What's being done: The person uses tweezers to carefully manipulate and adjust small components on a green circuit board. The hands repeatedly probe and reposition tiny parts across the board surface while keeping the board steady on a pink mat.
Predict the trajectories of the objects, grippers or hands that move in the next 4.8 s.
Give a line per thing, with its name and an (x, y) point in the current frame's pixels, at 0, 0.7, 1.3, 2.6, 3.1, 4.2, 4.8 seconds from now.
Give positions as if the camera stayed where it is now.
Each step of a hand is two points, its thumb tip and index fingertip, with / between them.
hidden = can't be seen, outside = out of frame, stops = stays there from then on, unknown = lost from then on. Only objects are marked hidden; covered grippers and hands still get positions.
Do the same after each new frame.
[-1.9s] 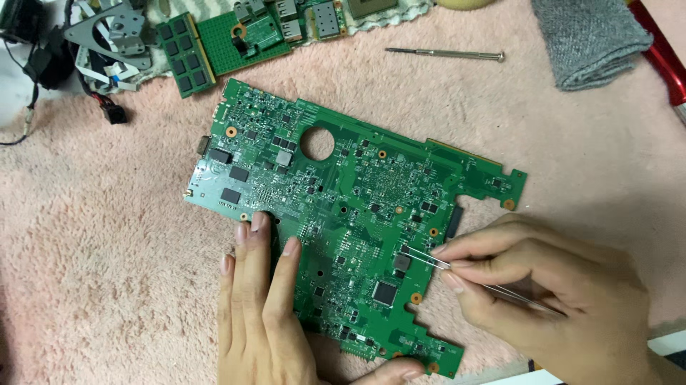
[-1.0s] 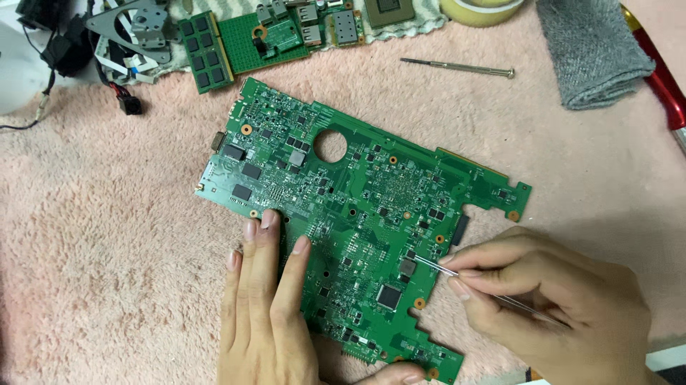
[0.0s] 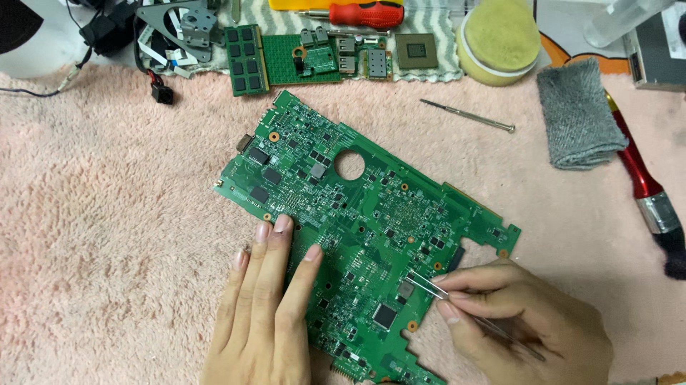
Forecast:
metal tweezers: (476, 317) (478, 318) (561, 223) (458, 231) (460, 226) (463, 234) (468, 249)
left hand: (344, 357)/(310, 247) (310, 326)/(311, 246) outside/(311, 246) outside/(311, 246) outside/(312, 247) stops
right hand: (439, 303)/(451, 304) (449, 302)/(451, 303) (523, 257)/(519, 235) (439, 255)/(443, 248) (445, 245)/(446, 245) (443, 261)/(449, 252) (445, 282)/(449, 271)

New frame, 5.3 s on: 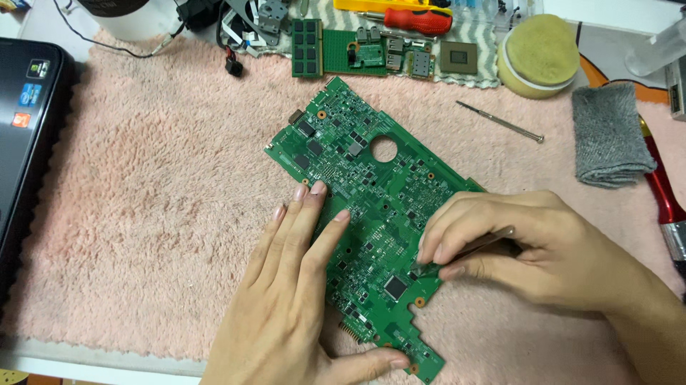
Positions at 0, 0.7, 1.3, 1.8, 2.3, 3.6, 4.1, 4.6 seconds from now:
green circuit board: (383, 215) (383, 215) (382, 216) (382, 208) (379, 229) stops
metal tweezers: (467, 249) (468, 234) (487, 244) (516, 330) (510, 319) (509, 332) (518, 345) (497, 335)
left hand: (409, 369)/(343, 213) (408, 367)/(341, 213) (408, 364)/(343, 212) (403, 369)/(339, 210) (363, 301)/(313, 239) (327, 277)/(311, 223) (337, 276)/(310, 223) (340, 277)/(313, 223)
right hand: (439, 277)/(437, 265) (444, 262)/(447, 252) (450, 281)/(455, 264) (474, 336)/(475, 306) (478, 306)/(475, 300) (481, 306)/(469, 309) (477, 319)/(470, 319) (450, 321)/(462, 301)

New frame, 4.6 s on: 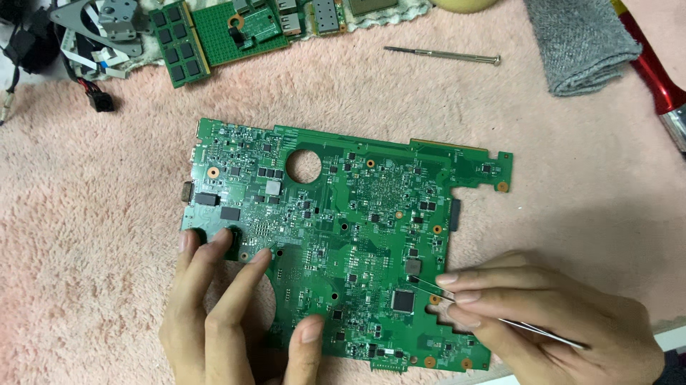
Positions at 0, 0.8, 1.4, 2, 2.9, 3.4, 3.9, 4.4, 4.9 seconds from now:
metal tweezers: (502, 318) (506, 309) (506, 309) (494, 315) (513, 296) (511, 301) (508, 300) (504, 320) (499, 338)
left hand: (310, 313)/(261, 259) (313, 312)/(264, 259) (315, 310)/(263, 257) (318, 312)/(263, 255) (324, 304)/(267, 254) (329, 310)/(265, 254) (328, 311)/(271, 252) (325, 313)/(275, 258) (327, 313)/(277, 259)
right hand: (449, 312)/(453, 292) (461, 302)/(458, 294) (459, 301)/(457, 290) (449, 307)/(441, 297) (473, 297)/(471, 288) (470, 299)/(468, 291) (466, 297)/(466, 291) (452, 310)/(452, 310) (443, 321)/(445, 323)

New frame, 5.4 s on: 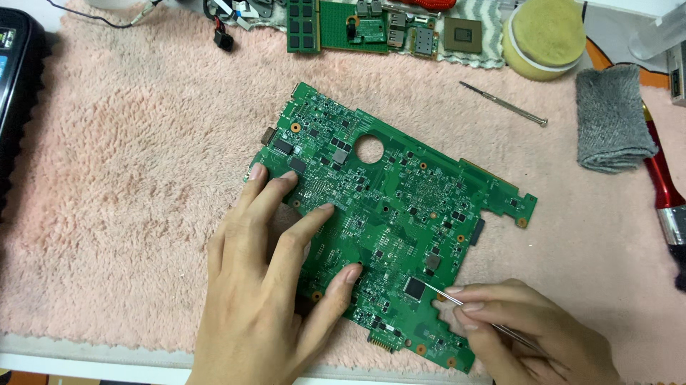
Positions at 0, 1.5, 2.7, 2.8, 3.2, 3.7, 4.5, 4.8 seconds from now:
green circuit board: (382, 217) (383, 217) (382, 216) (383, 216) (383, 216) (385, 215) (379, 244) (376, 261)
metal tweezers: (489, 321) (477, 319) (472, 316) (473, 317) (495, 323) (500, 339) (494, 358) (517, 320)
left hand: (355, 271)/(330, 211) (355, 271)/(324, 206) (355, 269)/(325, 206) (355, 268)/(325, 206) (354, 269)/(325, 207) (351, 270)/(329, 212) (348, 285)/(326, 229) (318, 273)/(302, 221)
right hand: (452, 307)/(452, 307) (453, 309)/(440, 310) (443, 305)/(438, 310) (446, 306)/(439, 310) (460, 311)/(461, 315) (462, 315)/(457, 321) (457, 341)/(448, 353) (478, 312)/(494, 292)

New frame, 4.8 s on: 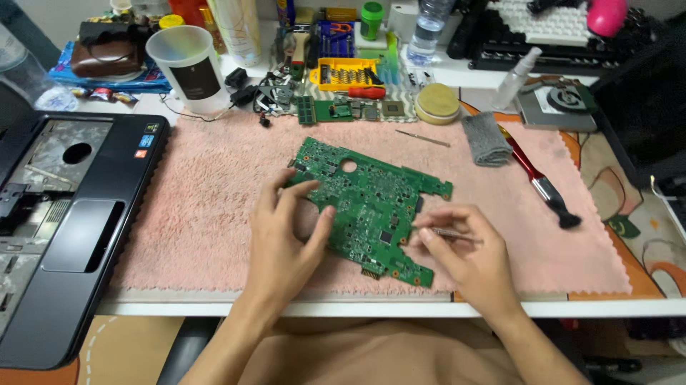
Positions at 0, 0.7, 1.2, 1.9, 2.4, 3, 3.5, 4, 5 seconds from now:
metal tweezers: (446, 234) (435, 211) (394, 186) (404, 196) (404, 194) (400, 199) (403, 210) (405, 214) (432, 253)
left hand: (329, 211)/(318, 186) (300, 193)/(289, 169) (352, 251)/(335, 184) (347, 261)/(333, 191) stops
right hand: (424, 235)/(430, 221) (417, 223)/(421, 210) (389, 211)/(391, 183) (393, 215)/(403, 198) (392, 212)/(402, 195) (391, 221)/(397, 204) (389, 224)/(392, 219) (392, 225)/(395, 225) (409, 254)/(414, 250)

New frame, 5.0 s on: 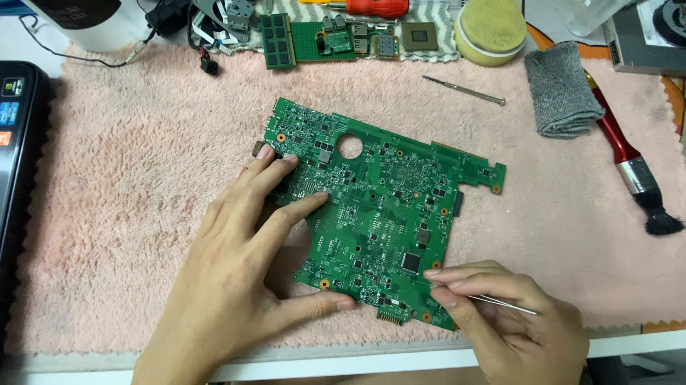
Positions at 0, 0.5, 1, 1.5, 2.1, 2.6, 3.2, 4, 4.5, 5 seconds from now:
right hand: (443, 290)/(452, 289) (435, 286)/(445, 289) (439, 287)/(448, 290) (433, 280)/(445, 290) (431, 278)/(440, 294) (426, 279)/(438, 294) (426, 281)/(437, 291) (433, 280)/(435, 283) stops

